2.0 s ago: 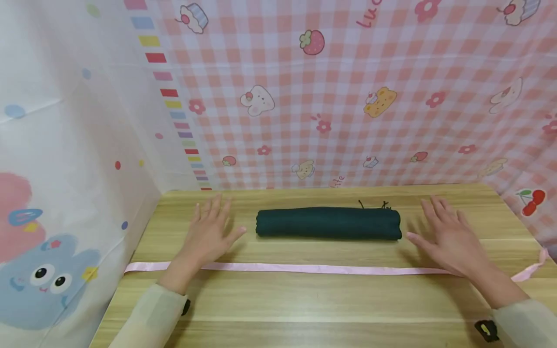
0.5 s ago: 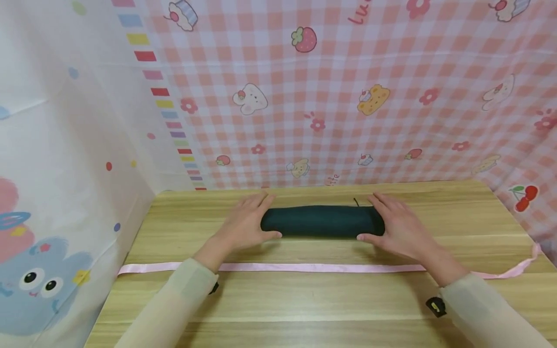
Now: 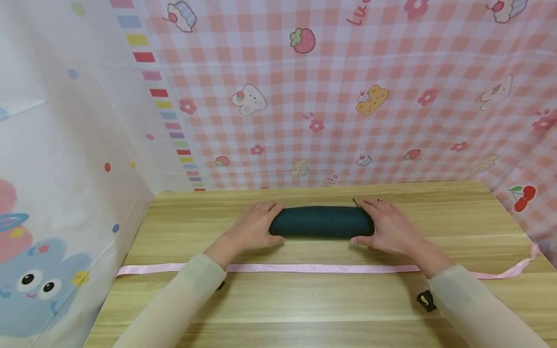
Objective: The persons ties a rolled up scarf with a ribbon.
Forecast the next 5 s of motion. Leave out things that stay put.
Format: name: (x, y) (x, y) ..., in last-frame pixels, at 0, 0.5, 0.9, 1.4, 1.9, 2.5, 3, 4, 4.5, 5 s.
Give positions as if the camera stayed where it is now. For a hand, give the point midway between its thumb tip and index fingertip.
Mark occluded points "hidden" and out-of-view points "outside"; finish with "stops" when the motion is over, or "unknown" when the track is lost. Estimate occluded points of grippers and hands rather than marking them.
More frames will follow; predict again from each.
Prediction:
rolled dark green scarf: (321, 221) (319, 221) (319, 220) (319, 219) (319, 219) (322, 213) (327, 215) (329, 233) (327, 248) (323, 260)
left hand: (283, 219) (281, 218) (280, 218) (277, 217) (277, 215) (278, 207) (278, 202) (289, 195) (300, 195) (309, 202)
right hand: (350, 218) (348, 221) (349, 217) (350, 216) (352, 218) (358, 217) (362, 226) (357, 265) (339, 286) (326, 304)

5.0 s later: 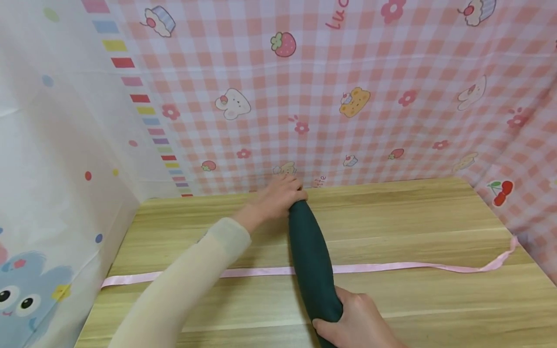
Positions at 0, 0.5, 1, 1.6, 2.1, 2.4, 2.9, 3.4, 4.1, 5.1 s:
left hand: (298, 204) (302, 208) (305, 215) (301, 212) (289, 208) (277, 212) (256, 227) (239, 243) (236, 259) (215, 274)
right hand: (315, 305) (312, 314) (312, 324) (312, 319) (322, 303) (336, 285) (368, 264) (388, 258) (399, 263) (408, 269)

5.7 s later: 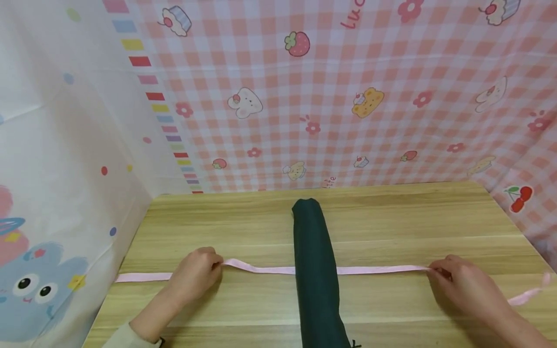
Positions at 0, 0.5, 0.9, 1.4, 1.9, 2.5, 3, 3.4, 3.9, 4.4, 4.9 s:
pink satin ribbon: (343, 271) (342, 271) (342, 271) (343, 270) (343, 270) (342, 270) (343, 270) (342, 269) (318, 233) stops
left hand: (223, 262) (223, 253) (229, 244) (245, 236) (254, 232) (273, 230) (292, 223) (307, 225) (316, 229) stops
right hand: (421, 268) (423, 262) (419, 252) (403, 237) (394, 228) (377, 221) (351, 215) (328, 221) (316, 225) stops

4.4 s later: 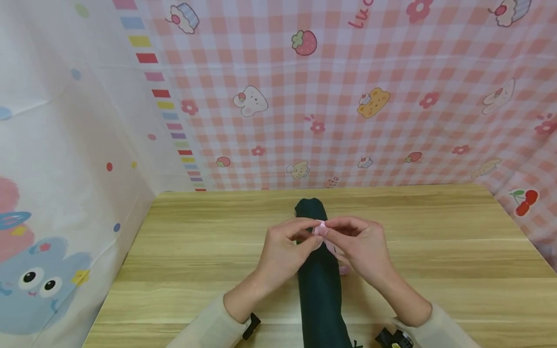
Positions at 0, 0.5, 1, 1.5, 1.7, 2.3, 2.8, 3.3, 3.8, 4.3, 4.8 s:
pink satin ribbon: (322, 232) (325, 232) (323, 238) (323, 237) (323, 238) (326, 250) (323, 254) (322, 255) (320, 256) stops
left hand: (321, 229) (323, 228) (317, 228) (322, 225) (320, 224) (300, 226) (275, 229) (265, 245) (262, 256) (248, 256) (234, 255)
right hand: (319, 224) (318, 223) (322, 223) (322, 224) (324, 225) (345, 223) (361, 225) (372, 246) (379, 259) (387, 262) (414, 258)

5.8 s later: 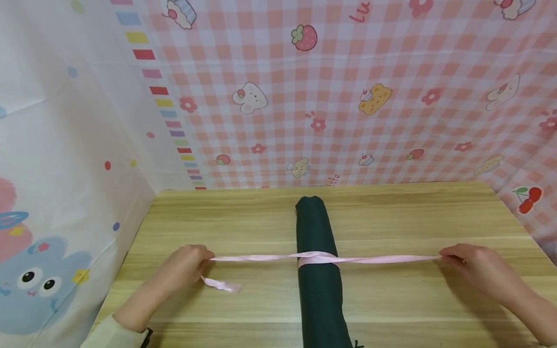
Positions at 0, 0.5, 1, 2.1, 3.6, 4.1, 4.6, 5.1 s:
left hand: (212, 261) (210, 261) (245, 250) (281, 267) (262, 253) (261, 253) (263, 246) (269, 233)
right hand: (436, 256) (437, 257) (402, 258) (355, 270) (376, 261) (373, 259) (372, 255) (370, 239)

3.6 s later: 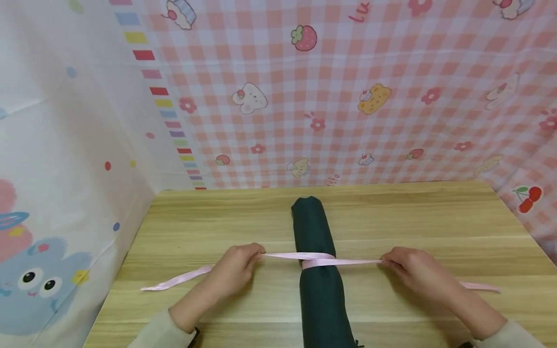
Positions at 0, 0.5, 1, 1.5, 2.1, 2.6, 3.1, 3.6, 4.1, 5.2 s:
pink satin ribbon: (318, 259) (318, 259) (319, 258) (322, 257) (320, 254) (319, 252) (319, 248) (315, 242) (313, 242) (317, 239)
left hand: (262, 254) (261, 253) (263, 246) (269, 233) (269, 227) (276, 221) (289, 217) (300, 216) (306, 217) (312, 222)
right hand: (376, 261) (373, 258) (372, 255) (370, 238) (362, 220) (348, 219) (334, 211) (313, 220) (307, 226) (313, 223)

